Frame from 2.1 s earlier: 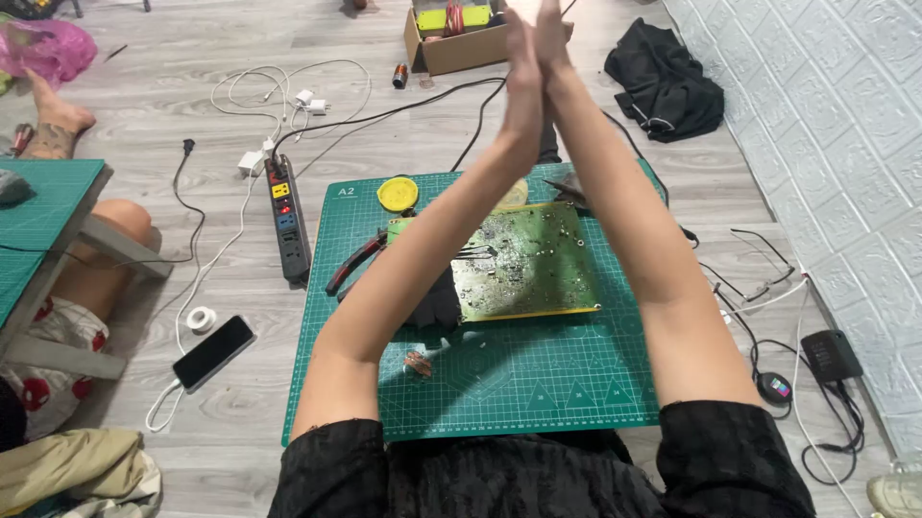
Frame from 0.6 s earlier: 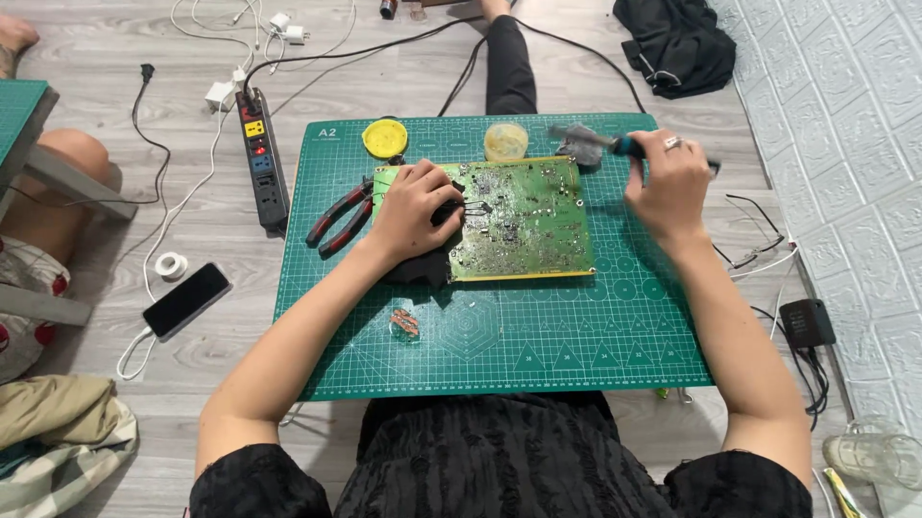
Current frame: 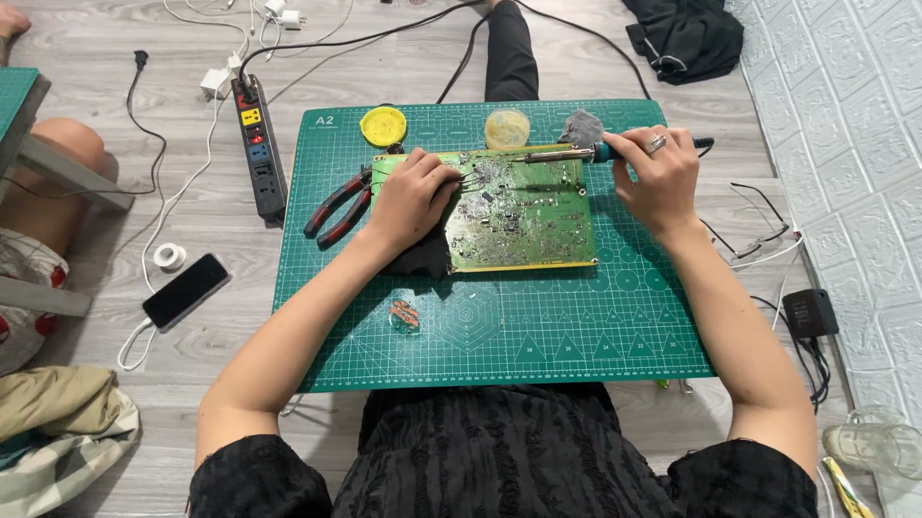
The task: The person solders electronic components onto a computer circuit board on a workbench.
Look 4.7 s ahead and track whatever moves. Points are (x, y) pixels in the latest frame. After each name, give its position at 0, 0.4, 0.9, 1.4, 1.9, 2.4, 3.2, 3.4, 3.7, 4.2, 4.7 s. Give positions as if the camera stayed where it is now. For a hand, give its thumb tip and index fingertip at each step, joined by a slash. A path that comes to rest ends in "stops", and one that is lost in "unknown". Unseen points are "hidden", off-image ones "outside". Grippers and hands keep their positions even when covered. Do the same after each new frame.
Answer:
soldering iron with teal handle: (599, 152) (586, 157) (574, 169) (574, 169) (573, 171) (572, 168) (578, 172) stops
right hand: (619, 154)/(607, 138) (607, 162)/(592, 145) (593, 170)/(581, 158) (592, 168)/(580, 159) (599, 168)/(577, 160) stops

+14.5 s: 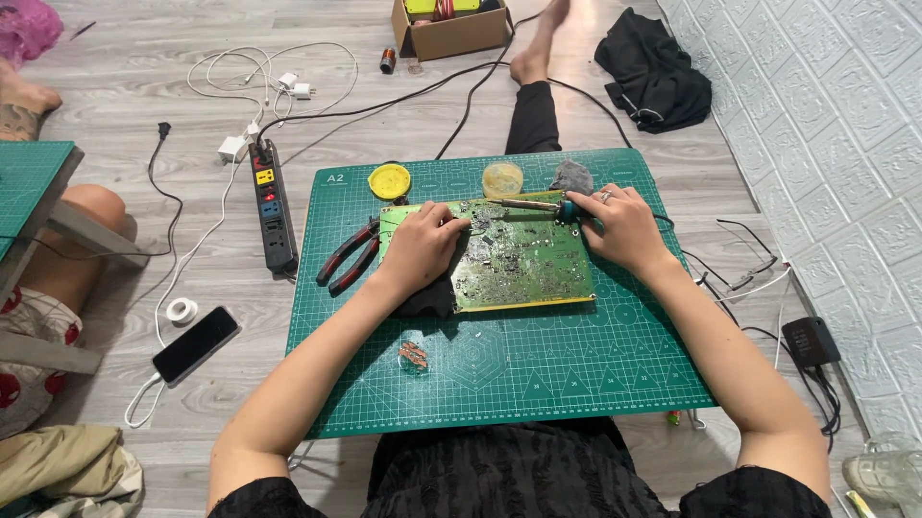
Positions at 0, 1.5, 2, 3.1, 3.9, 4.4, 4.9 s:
right hand: (584, 222)/(570, 196) (583, 223)/(572, 188) (585, 221)/(572, 189) (586, 219)/(571, 189) (585, 220)/(569, 189) (592, 215)/(571, 190) (605, 204)/(578, 187)

